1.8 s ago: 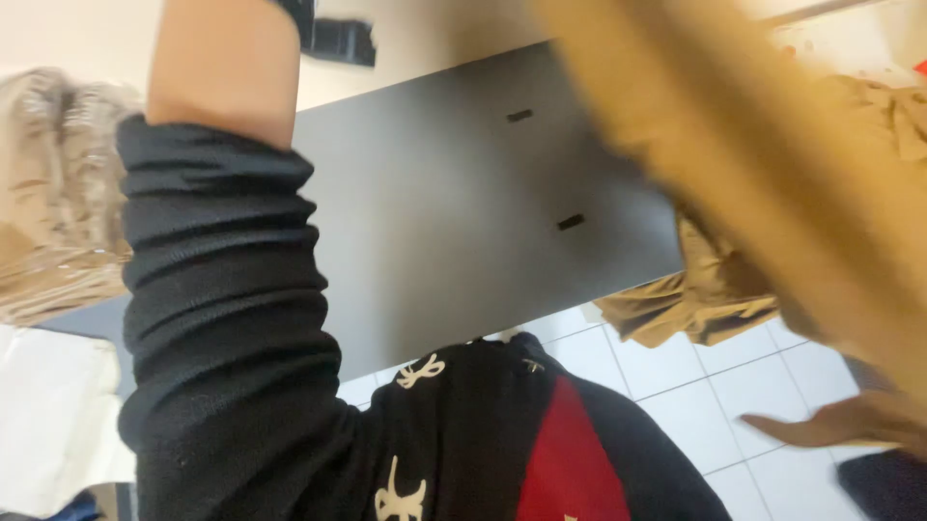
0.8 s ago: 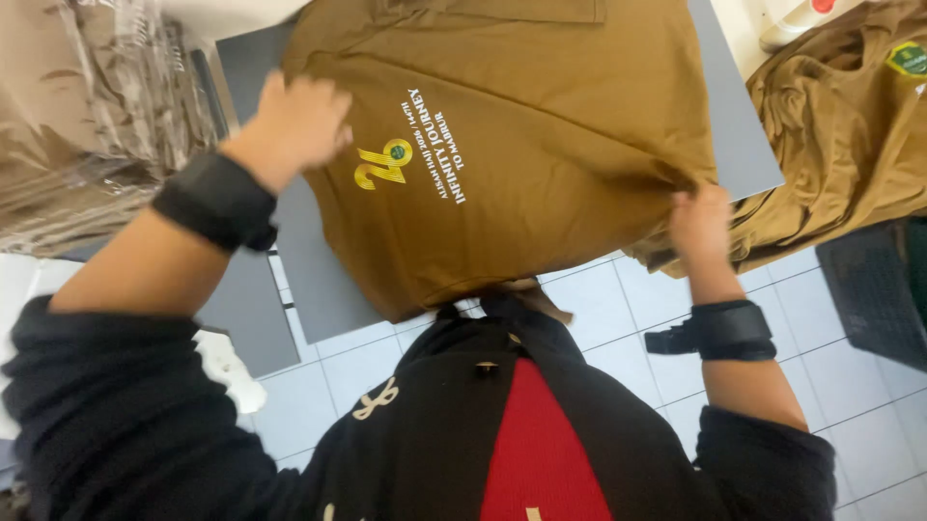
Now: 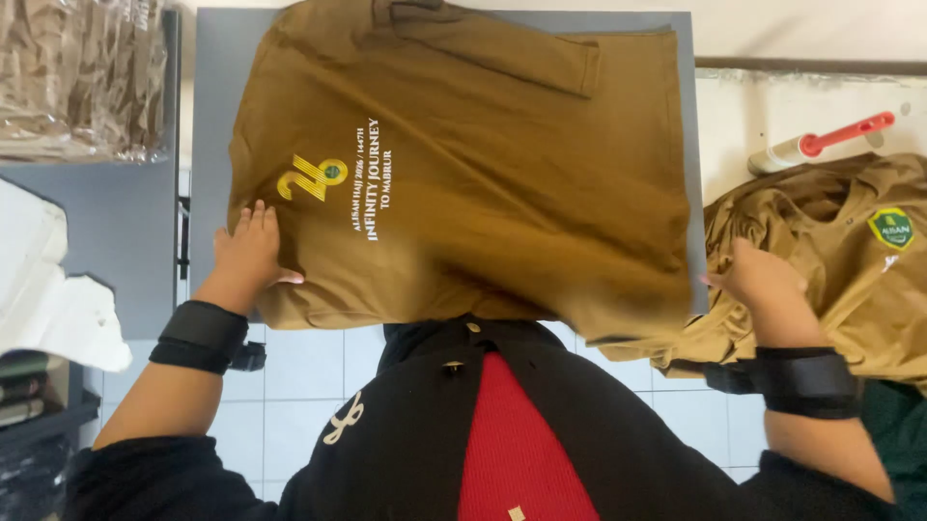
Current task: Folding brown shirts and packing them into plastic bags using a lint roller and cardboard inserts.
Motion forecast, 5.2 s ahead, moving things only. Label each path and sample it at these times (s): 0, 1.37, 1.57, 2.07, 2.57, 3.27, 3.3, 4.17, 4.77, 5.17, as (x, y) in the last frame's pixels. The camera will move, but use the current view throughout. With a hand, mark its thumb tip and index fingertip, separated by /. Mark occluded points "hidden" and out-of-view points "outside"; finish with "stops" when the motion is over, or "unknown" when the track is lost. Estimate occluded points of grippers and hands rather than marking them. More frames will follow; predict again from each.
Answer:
lint roller with red handle: (800, 149) hidden (752, 234) (609, 298) (480, 275) (381, 293) (361, 304) (297, 318) (319, 258) (397, 241)
left hand: (302, 285)/(267, 206) (281, 290)/(247, 211) (289, 297)/(250, 225) (299, 311)/(263, 246) stops

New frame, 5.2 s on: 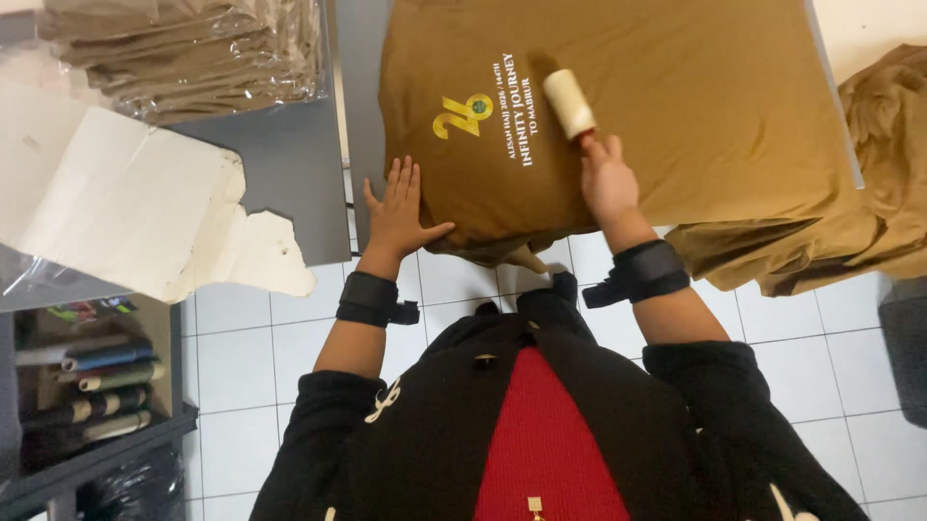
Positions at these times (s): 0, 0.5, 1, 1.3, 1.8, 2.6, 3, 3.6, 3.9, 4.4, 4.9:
brown long-sleeve shirt with printed logo: (601, 94) (601, 94) (601, 94) (601, 94) (619, 95) (608, 85) (617, 77) stops
lint roller with red handle: (574, 113) (586, 181) (823, 139) (773, 137) (856, 108) (842, 43) (736, 152) (842, 129) (778, 147) (819, 118) (583, 164)
left hand: (453, 227)/(413, 165) (459, 224)/(421, 162) (465, 225)/(430, 160) (465, 229)/(432, 164) (464, 189)/(437, 149) (462, 150)/(424, 114) (492, 198)/(462, 148) (490, 205)/(458, 156) (489, 205)/(458, 156) (479, 208)/(447, 159) (478, 212)/(433, 151)
right hand: (585, 161)/(586, 146) (621, 221)/(614, 204) (797, 184)/(808, 171) (788, 185)/(793, 172) (841, 152)/(871, 144) (837, 95)/(858, 86) (763, 192)/(770, 176) (841, 183)/(848, 174) (796, 194)/(802, 185) (822, 173)/(830, 161) (618, 194)/(611, 183)

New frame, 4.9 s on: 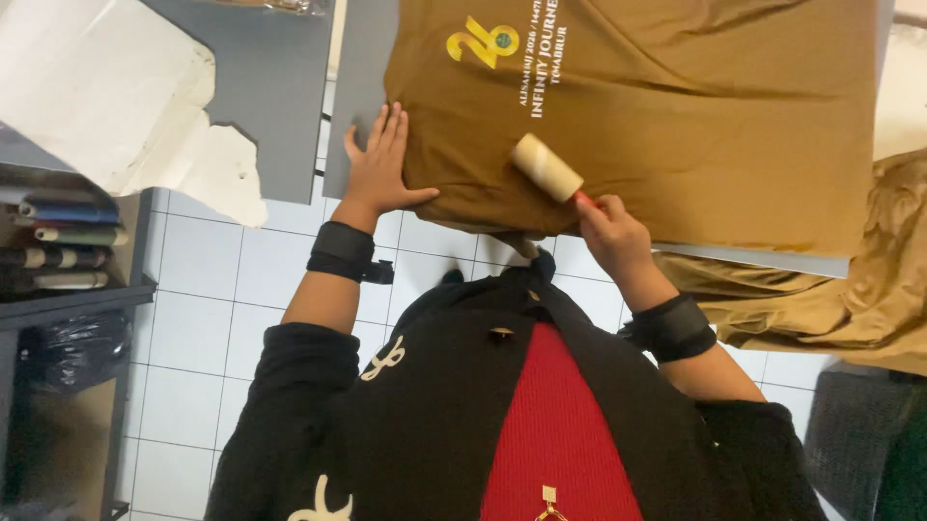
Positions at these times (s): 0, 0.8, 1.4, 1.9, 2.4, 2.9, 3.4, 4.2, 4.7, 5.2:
lint roller with red handle: (556, 174) (503, 115) (568, 59) (538, 104) (765, 193) (710, 139) outside outside outside outside
left hand: (434, 193)/(400, 112) (425, 189)/(381, 94) (424, 191)/(377, 97) (425, 187)/(382, 96) (427, 163)/(410, 140) (437, 129)/(416, 76) (448, 135)/(431, 77) outside outside outside
right hand: (584, 216)/(578, 203) (506, 169)/(507, 149) (548, 123)/(556, 93) (550, 165)/(550, 142) (691, 219)/(739, 217) (704, 207)/(717, 180) (892, 124)/(912, 110) outside outside outside

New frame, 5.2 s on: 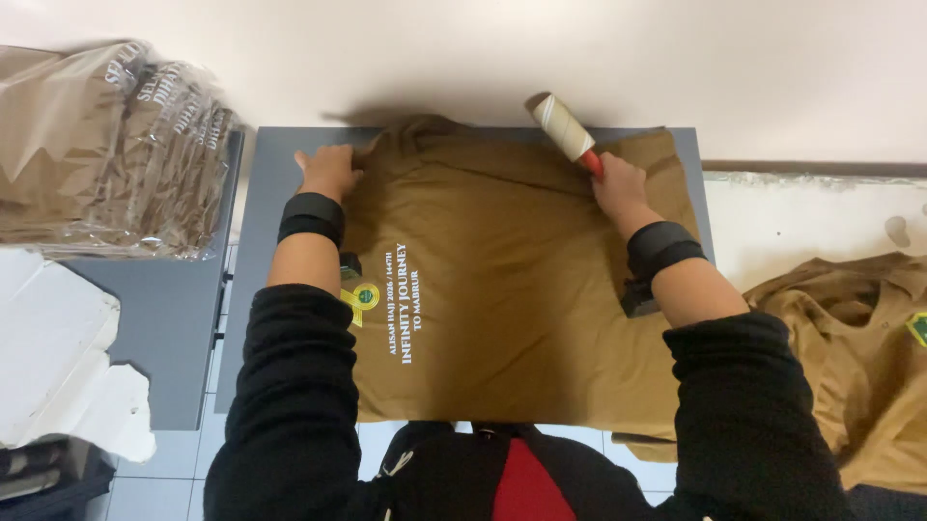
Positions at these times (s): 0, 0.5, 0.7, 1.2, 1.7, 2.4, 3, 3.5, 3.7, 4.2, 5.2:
brown long-sleeve shirt with printed logo: (507, 282) (517, 306) (532, 297) (526, 302) (509, 328) (513, 332) (492, 338) (506, 340) (513, 338) (505, 337) (513, 339)
lint roller with red handle: (571, 135) (692, 284) (698, 338) (617, 280) (719, 340) (634, 365) (692, 345) (696, 477) (697, 487) (688, 375) (735, 366)
left hand: (356, 174)/(349, 158) (358, 269)/(374, 273) (370, 317)/(397, 302) (367, 349)/(383, 317) (354, 320)/(359, 313) (370, 417)/(387, 378) (370, 420)/(365, 377) (378, 405)/(384, 382) (381, 390)/(393, 377) (387, 384)/(401, 363) (393, 415)/(405, 382)
right hand: (596, 175)/(602, 168) (703, 310)/(705, 307) (696, 368)/(710, 367) (643, 327)/(642, 311) (722, 384)/(721, 389) (656, 413)/(658, 392) (694, 394)/(705, 397) (674, 505)/(686, 505) (669, 518)/(679, 517) (694, 420)/(705, 405) (723, 411)/(746, 415)

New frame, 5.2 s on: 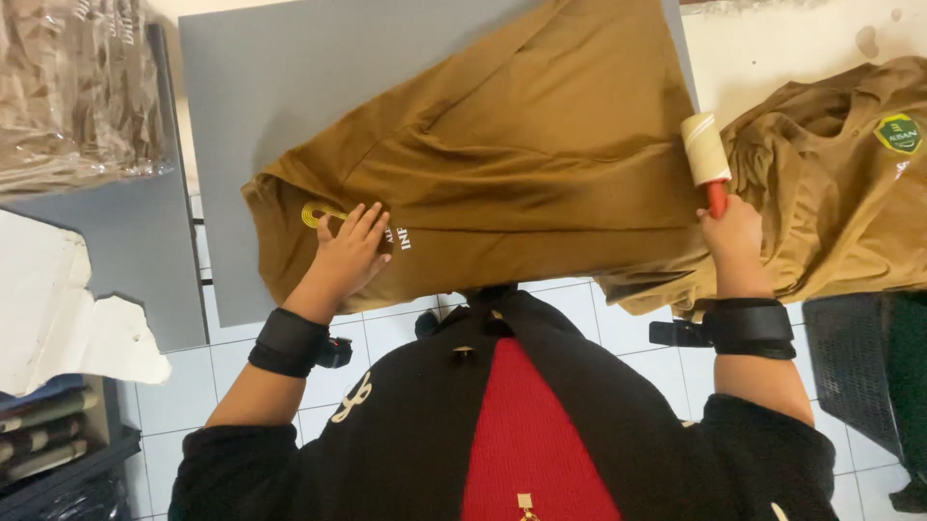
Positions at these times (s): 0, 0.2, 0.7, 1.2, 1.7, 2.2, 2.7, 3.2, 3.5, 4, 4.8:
brown long-sleeve shirt with printed logo: (492, 181) (497, 179) (493, 165) (493, 165) (493, 165) (493, 165) (494, 162) (501, 148) (512, 146) (472, 144) (470, 146)
lint roller with red handle: (708, 161) (718, 152) (526, 197) (558, 170) (709, 202) (613, 182) (747, 191) (772, 149) outside (527, 10) outside
left hand: (385, 257)/(391, 220) (388, 260)/(382, 217) (390, 250)/(374, 205) (385, 249)/(367, 205) (381, 250)/(365, 206) (375, 250)/(359, 206) (373, 256)/(357, 209) (369, 217)/(367, 188) (349, 177)/(346, 170) (285, 91)/(245, 60) (329, 170)/(289, 98)
right hand: (701, 207)/(722, 206) (711, 205)/(730, 204) (549, 241)/(564, 214) (561, 217)/(573, 195) (683, 237)/(707, 227) (605, 230)/(623, 211) (693, 222)/(714, 238) (723, 200)/(741, 207) outside (564, 57)/(570, 28) (663, 26)/(667, 11)

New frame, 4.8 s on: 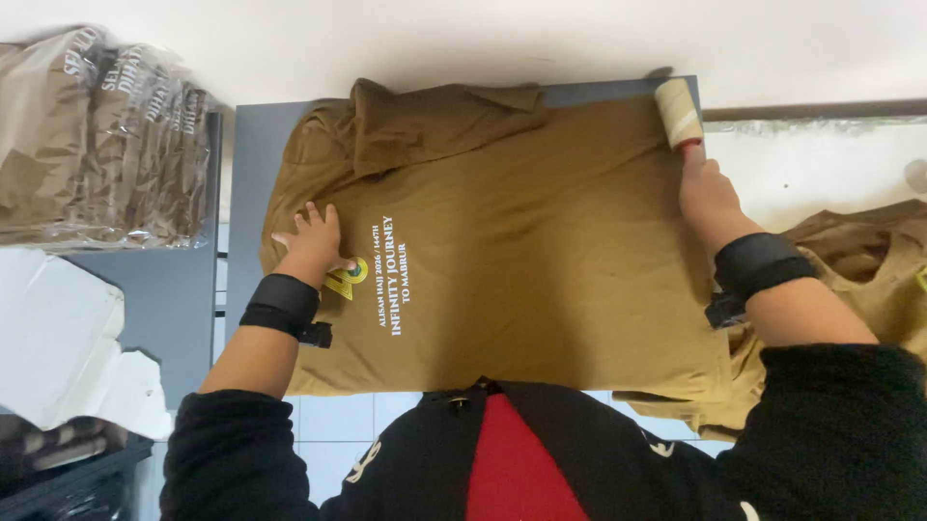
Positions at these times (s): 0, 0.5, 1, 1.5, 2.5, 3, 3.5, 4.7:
brown long-sleeve shirt with printed logo: (492, 253) (492, 253) (492, 253) (492, 253) (514, 244) (483, 274) (497, 229) (540, 209)
lint roller with red handle: (681, 123) (638, 171) (776, 177) (786, 201) (774, 194) (774, 194) (774, 194) hidden
left hand: (354, 272)/(329, 205) (346, 279)/(322, 211) (341, 282)/(317, 210) (340, 280)/(319, 206) (320, 219)/(318, 189) (330, 197)/(318, 143) (327, 151)/(313, 109) (180, 398)/(173, 381)
right hand: (685, 173)/(689, 158) (683, 221)/(668, 195) (797, 192)/(800, 182) (819, 189)/(844, 163) (703, 334)/(720, 301) (609, 188)/(621, 148) (602, 128)/(611, 84) (533, 325)/(528, 286)

